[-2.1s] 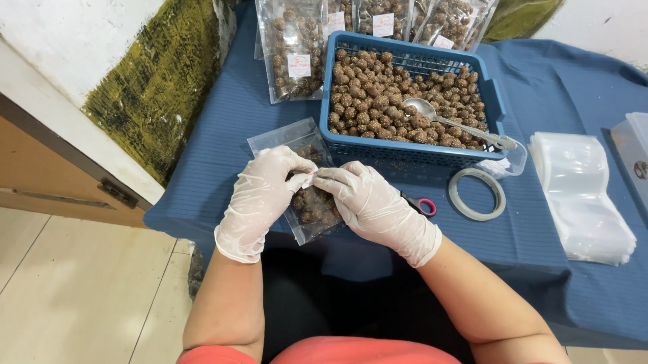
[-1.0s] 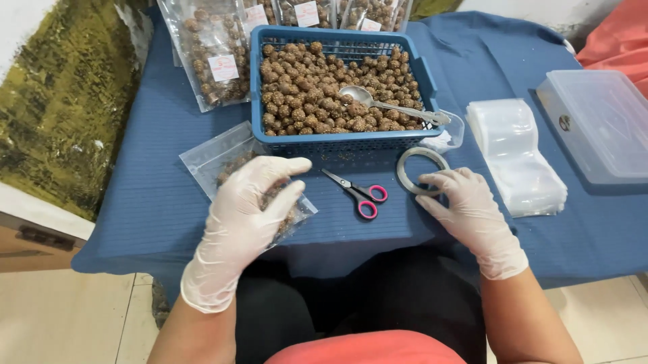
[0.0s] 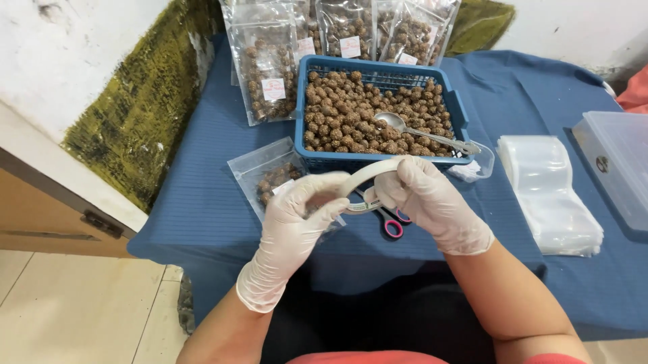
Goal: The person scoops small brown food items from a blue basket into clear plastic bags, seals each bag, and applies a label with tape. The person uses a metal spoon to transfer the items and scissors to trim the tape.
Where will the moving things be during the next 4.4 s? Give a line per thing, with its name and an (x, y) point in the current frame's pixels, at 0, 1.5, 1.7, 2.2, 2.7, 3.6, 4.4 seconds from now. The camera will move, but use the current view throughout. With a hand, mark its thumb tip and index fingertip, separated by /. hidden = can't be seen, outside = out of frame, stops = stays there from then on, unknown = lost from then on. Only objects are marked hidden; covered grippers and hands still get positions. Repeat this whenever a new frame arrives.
roll of clear tape: (373, 186) (356, 188) (357, 189) (347, 189) (331, 188) (318, 183) (319, 172)
left hand: (353, 202)/(349, 177) (321, 187)/(323, 183) (327, 190)/(323, 182) (314, 186)/(317, 187) (278, 194)/(278, 201) (263, 195)/(260, 200) (259, 196)/(257, 200)
right hand: (398, 159)/(389, 180) (352, 212)/(380, 212) (349, 211)/(379, 213) (347, 213)/(367, 210) (325, 190)/(331, 186) (314, 176)/(303, 173) (304, 176)/(308, 175)

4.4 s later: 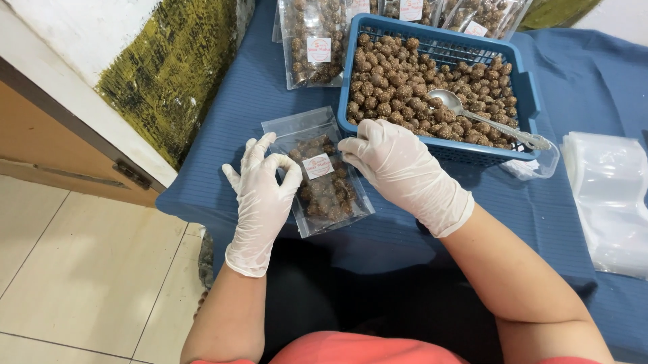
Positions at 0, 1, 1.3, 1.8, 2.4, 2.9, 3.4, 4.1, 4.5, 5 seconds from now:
clear zip bag of brown food balls: (318, 173) (318, 173) (318, 173) (311, 174) (316, 180) (330, 192) stops
small white label with red print: (318, 166) (316, 166) (313, 167) (310, 167) (317, 171) (326, 178) (335, 186) stops
roll of clear tape: (367, 153) hidden hidden hidden (361, 160) (369, 161) (375, 152) (379, 155) stops
scissors with pink and black handles: (421, 224) hidden hidden hidden hidden hidden (433, 207) (408, 216) (378, 205) (377, 211)
left hand: (295, 170)/(291, 173) (298, 171)/(294, 178) (297, 169)/(292, 175) (269, 155)/(267, 162) (312, 176)/(319, 159) (359, 166)/(358, 156) (350, 161)/(351, 153) (354, 163)/(355, 157) stops
right hand: (347, 155)/(352, 154) (344, 153)/(347, 159) (326, 160)/(340, 155) (329, 170)/(335, 165) (344, 166)/(351, 162) (375, 157)/(369, 148) (440, 225)/(451, 211) (424, 228)/(420, 222) (388, 230)/(407, 229) (386, 241)/(410, 239)

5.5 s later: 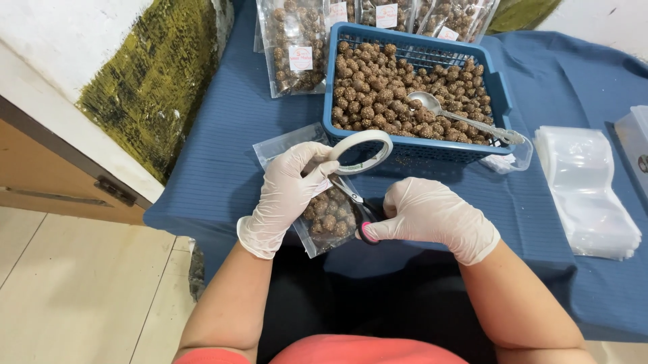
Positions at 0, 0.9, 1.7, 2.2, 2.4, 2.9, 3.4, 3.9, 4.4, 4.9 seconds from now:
clear zip bag of brown food balls: (316, 193) (316, 193) (316, 193) (316, 193) (316, 193) (347, 204) (374, 183) (398, 168) (411, 136) (541, 33)
small white label with red print: (322, 187) (322, 187) (322, 187) (335, 193) (339, 195) (347, 199) (376, 196) (398, 176) (412, 145) (534, 51)
roll of clear tape: (361, 153) (362, 152) (363, 144) (423, 163) (461, 177) (464, 181) (476, 190) stops
scissors with pink and black handles: (359, 205) (355, 197) (412, 188) (421, 190) stops
left hand: (337, 164)/(335, 156) (337, 164)/(339, 159) (339, 158)/(335, 155) (415, 174)/(408, 166) (401, 161)/(399, 141) (289, 173)/(291, 152) (307, 134)/(260, 83) (404, 173)/(397, 163) (415, 166)/(404, 146) (467, 69)/(458, 46)
right hand: (365, 238)/(396, 231) (359, 218)/(391, 221) (413, 215)/(442, 210) (458, 175)/(465, 133) (501, 165)/(494, 157) (453, 175)/(450, 163) (392, 186)/(390, 177) (395, 179)/(399, 167) (409, 179)/(410, 160) (527, 79)/(531, 67)

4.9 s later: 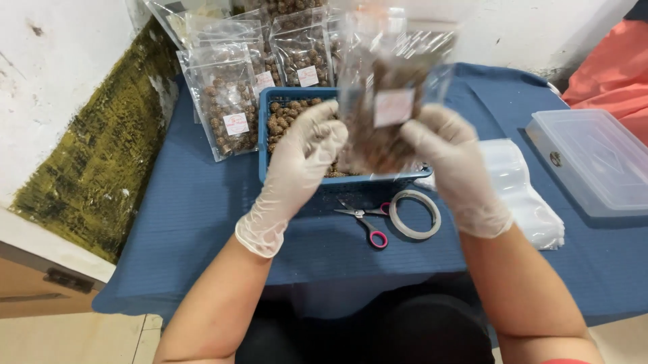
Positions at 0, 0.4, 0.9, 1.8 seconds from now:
clear zip bag of brown food balls: (391, 96) (447, 47) (414, 54) (384, 52)
small white label with red print: (394, 107) (445, 53) (407, 53) (380, 66)
left hand: (343, 130)/(339, 110) (335, 69)/(327, 59) (360, 66)/(365, 57) (339, 53)/(336, 43)
right hand: (401, 126)/(404, 115) (456, 68)/(457, 63) (418, 70)/(416, 63) (394, 75)/(403, 73)

